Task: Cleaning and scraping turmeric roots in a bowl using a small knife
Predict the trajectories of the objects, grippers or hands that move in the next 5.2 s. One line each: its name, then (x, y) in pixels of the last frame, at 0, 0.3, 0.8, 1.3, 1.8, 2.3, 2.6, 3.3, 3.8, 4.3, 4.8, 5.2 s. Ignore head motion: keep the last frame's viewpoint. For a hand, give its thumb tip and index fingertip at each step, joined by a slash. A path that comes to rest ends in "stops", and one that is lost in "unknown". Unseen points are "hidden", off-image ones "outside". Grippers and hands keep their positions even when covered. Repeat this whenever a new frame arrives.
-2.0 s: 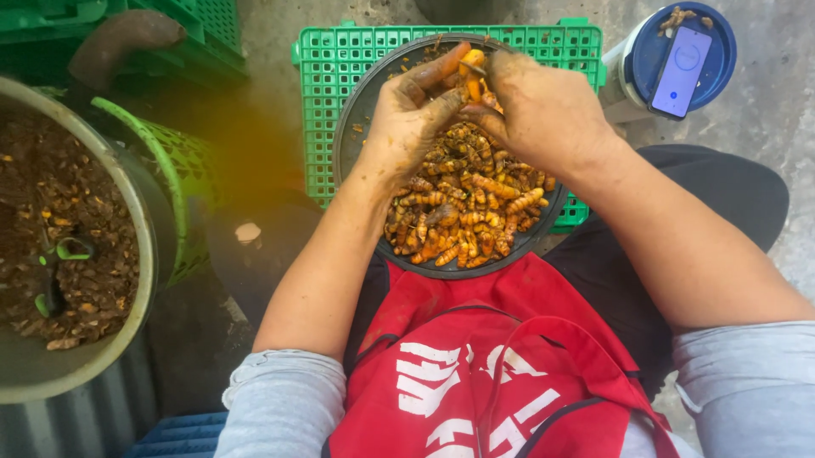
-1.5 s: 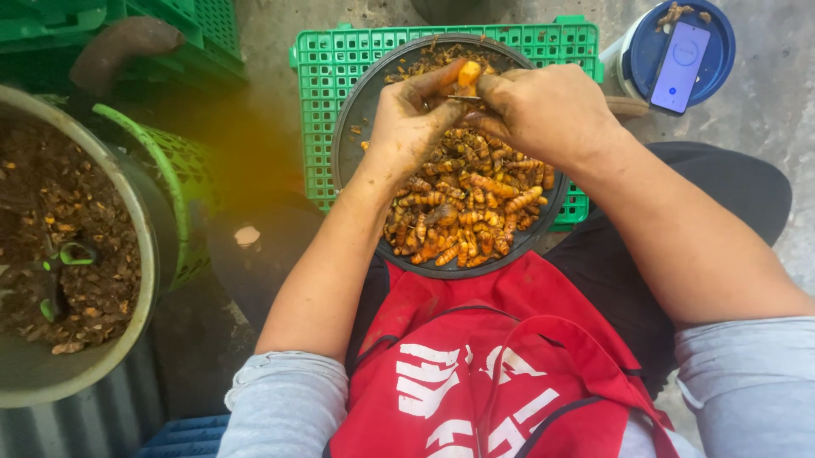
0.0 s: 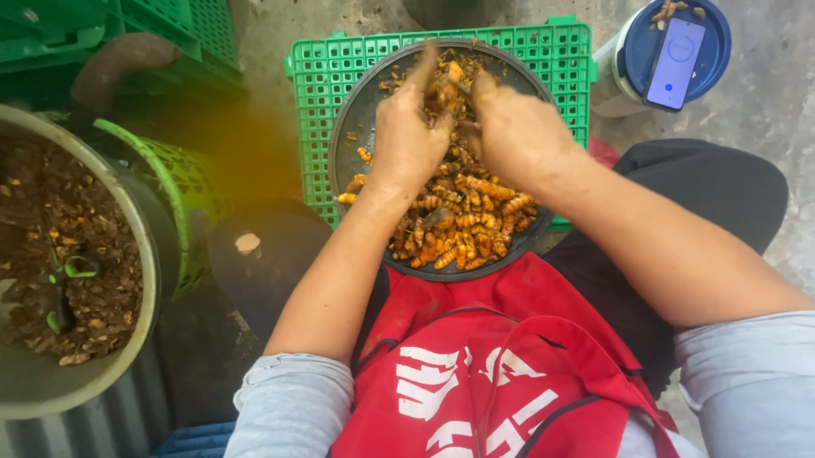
small knife: (469, 92) (467, 85) (467, 88) (479, 74) (492, 57) (488, 56) (473, 82) (475, 83) hidden hidden hidden hidden
knobby branched turmeric root: (450, 81) (451, 83) (448, 88) (445, 87) (470, 67) (462, 68) (463, 75) (458, 70) (440, 73) stops
left hand: (453, 114)/(429, 37) (452, 112)/(452, 68) (458, 108)/(450, 77) (449, 109)/(448, 72) (455, 111)/(466, 56) (440, 82)/(439, 70) (445, 83)/(440, 78) (447, 86)/(436, 82) (439, 83)/(430, 66) stops
right hand: (466, 131)/(483, 79) (482, 127)/(490, 93) (496, 123)/(488, 85) (483, 136)/(481, 110) (477, 78)/(478, 67) (454, 127)/(489, 72) (459, 111)/(491, 80) (455, 110)/(491, 77) (463, 103)/(508, 76) (464, 95)/(466, 31) (465, 89)/(460, 29) (481, 70)/(474, 14)

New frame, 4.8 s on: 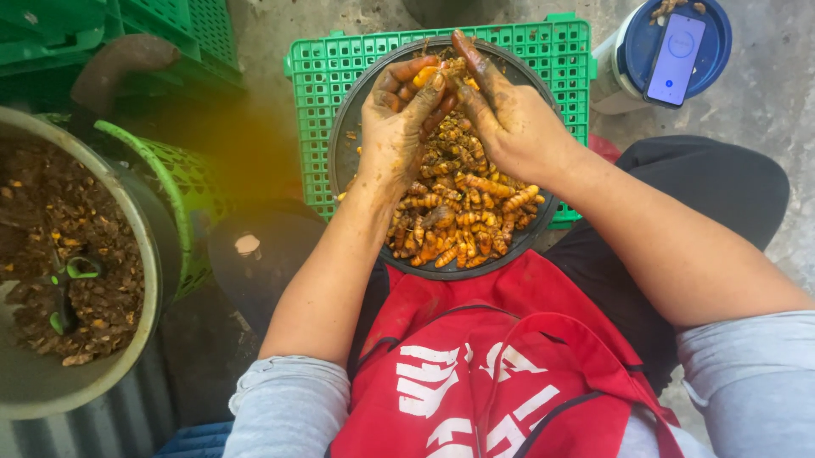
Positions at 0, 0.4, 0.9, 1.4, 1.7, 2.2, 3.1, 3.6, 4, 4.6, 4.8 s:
knobby branched turmeric root: (438, 75) (440, 77) (442, 78) (437, 83) (441, 74) (447, 80) (451, 94) (463, 70) (452, 76) stops
left hand: (438, 83)/(427, 68) (441, 87)/(428, 69) (444, 88)/(430, 71) (450, 88)/(434, 72) (443, 81)/(429, 53) (432, 86)/(440, 58) (457, 109)/(453, 69) (467, 102)/(453, 78) (439, 82)/(435, 64) (449, 91)/(446, 69) (446, 88)/(446, 67)
right hand: (463, 91)/(456, 31) (478, 71)/(470, 15) (470, 85)/(459, 33) (472, 90)/(462, 39) (477, 80)/(468, 37) (472, 83)/(456, 48) (472, 81)/(456, 51) (479, 72)/(465, 50) (487, 73)/(472, 41) (468, 89)/(459, 32) (472, 83)/(467, 27)

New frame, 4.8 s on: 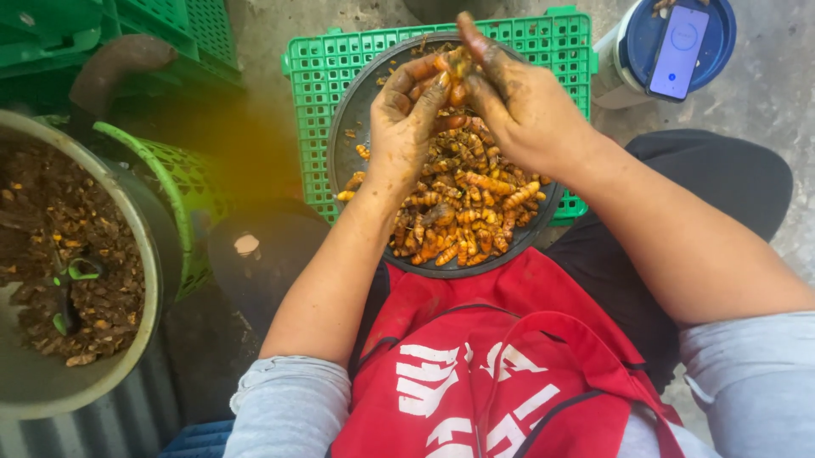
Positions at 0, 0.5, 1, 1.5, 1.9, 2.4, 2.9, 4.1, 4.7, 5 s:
left hand: (444, 84)/(444, 62) (446, 83)/(442, 70) (449, 89)/(446, 73) (449, 90)/(447, 74) (441, 87)/(434, 74) (455, 96)/(448, 71) (453, 94)/(444, 68) (459, 95)/(452, 64) (449, 93)/(448, 59) (448, 93)/(458, 68)
right hand: (470, 79)/(465, 22) (467, 83)/(459, 20) (471, 86)/(460, 23) (474, 78)/(458, 31) (469, 96)/(457, 29) (478, 72)/(458, 30) (471, 91)/(469, 23) (483, 73)/(474, 11) (479, 86)/(459, 24) (487, 90)/(466, 36)

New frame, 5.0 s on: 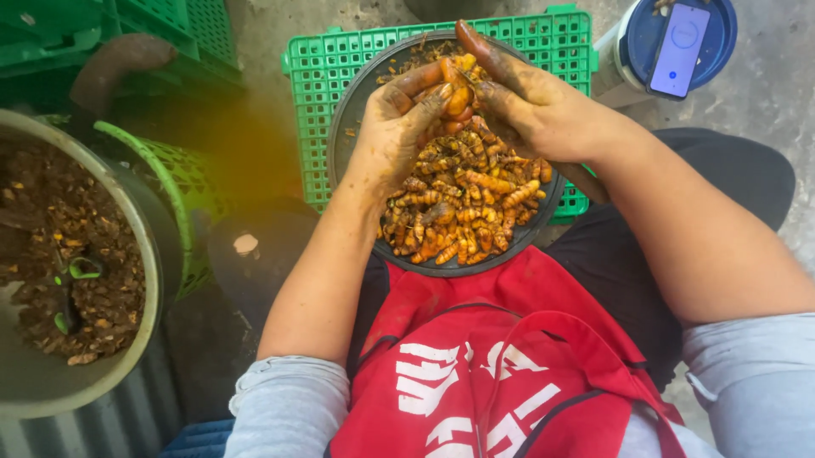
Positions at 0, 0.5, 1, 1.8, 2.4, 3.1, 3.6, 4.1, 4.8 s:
small knife: (573, 173) (582, 171) (571, 168) hidden hidden hidden (674, 147) hidden hidden
knobby branched turmeric root: (457, 83) (452, 77) (455, 85) (454, 71) (454, 81) (448, 129) hidden hidden hidden
left hand: (447, 92)/(457, 68) (439, 88)/(442, 60) (437, 98)/(451, 69) (439, 82)/(446, 56) (436, 90)/(442, 66) (460, 122)/(456, 138) outside/(399, 12) (433, 143)/(450, 99) (460, 174)/(441, 98)
right hand: (485, 90)/(464, 35) (493, 66)/(474, 77) (482, 82)/(480, 106) (465, 104)/(471, 101) (467, 99)/(466, 27) (482, 105)/(467, 73) (505, 149)/(479, 132) (480, 123)/(472, 89) (501, 155)/(484, 69)

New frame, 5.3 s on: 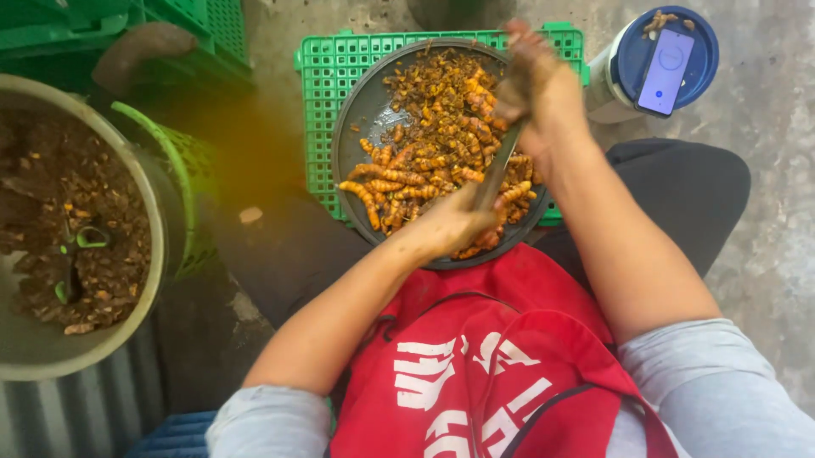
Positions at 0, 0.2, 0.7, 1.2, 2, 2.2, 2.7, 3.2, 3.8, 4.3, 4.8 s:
small knife: (499, 165) (439, 177) (400, 94) (576, 72) (476, 103) (465, 98) (459, 92) (431, 141) (454, 114) (415, 144) (443, 94)
left hand: (497, 219)/(495, 211) (423, 233)/(437, 214) (411, 160)/(406, 137) (492, 160)/(503, 140) (415, 85)/(427, 85) (409, 85)/(423, 65) (364, 51)/(435, 62) (345, 65)/(426, 65) (391, 60)/(441, 66) (406, 78)/(424, 61) (407, 72)/(440, 55)
right hand: (517, 41)/(505, 31) (569, 15)/(607, 38) (477, 174)/(450, 130) (571, 61)/(563, 76) (495, 122)/(471, 75) (484, 124)/(462, 73) (479, 133)/(463, 77) (456, 173)/(424, 128) (473, 154)/(442, 97) (451, 175)/(419, 135) (474, 127)/(445, 83)

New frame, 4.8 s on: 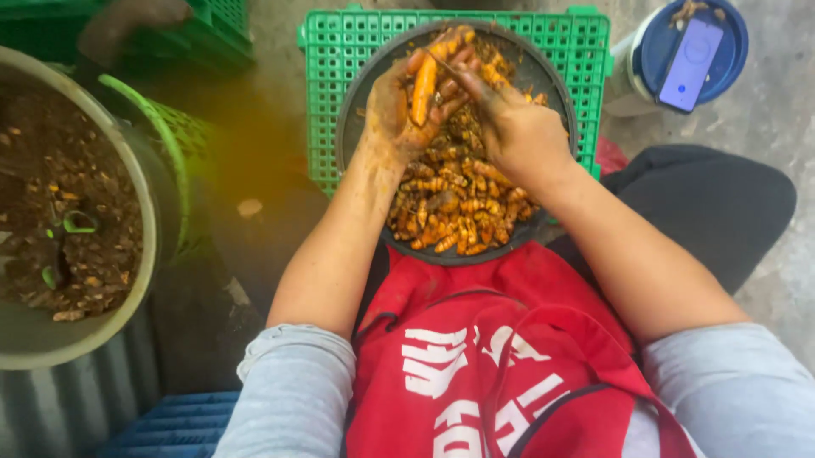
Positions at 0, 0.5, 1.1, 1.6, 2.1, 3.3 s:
small knife: (458, 81) (431, 122) (438, 132) (460, 94) (420, 133) (426, 133)
long turmeric root: (427, 81) (416, 81) (427, 65) (427, 84) (419, 80) (431, 72)
left hand: (421, 56)/(456, 38) (413, 55)/(445, 46) (418, 43)/(441, 27) (428, 53)/(451, 41) (414, 52)/(444, 42) (423, 58)/(441, 57)
right hand: (489, 119)/(463, 70) (465, 157)/(440, 118) (463, 160)/(431, 119) (479, 128)/(449, 77) (457, 163)/(422, 124) (463, 156)/(427, 122)

